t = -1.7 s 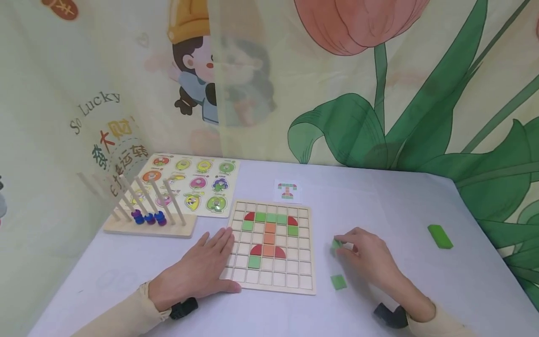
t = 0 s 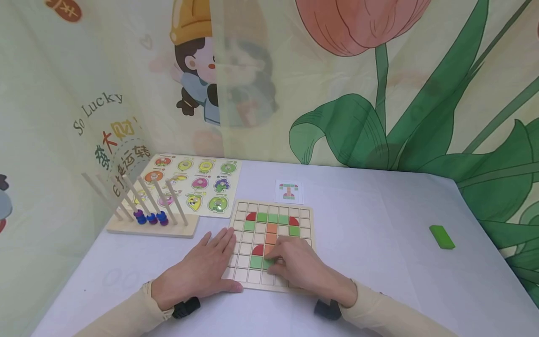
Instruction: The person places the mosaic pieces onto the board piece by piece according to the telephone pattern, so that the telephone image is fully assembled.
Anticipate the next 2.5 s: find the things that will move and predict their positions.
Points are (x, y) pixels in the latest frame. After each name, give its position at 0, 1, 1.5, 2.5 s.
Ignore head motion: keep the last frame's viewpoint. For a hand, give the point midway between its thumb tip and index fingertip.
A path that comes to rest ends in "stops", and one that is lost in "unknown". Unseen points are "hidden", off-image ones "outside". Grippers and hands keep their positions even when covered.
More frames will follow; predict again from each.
light green square mosaic tile: (340, 281) (340, 281) (342, 277) (299, 265)
right hand: (264, 266) (332, 279) (338, 282) (296, 266)

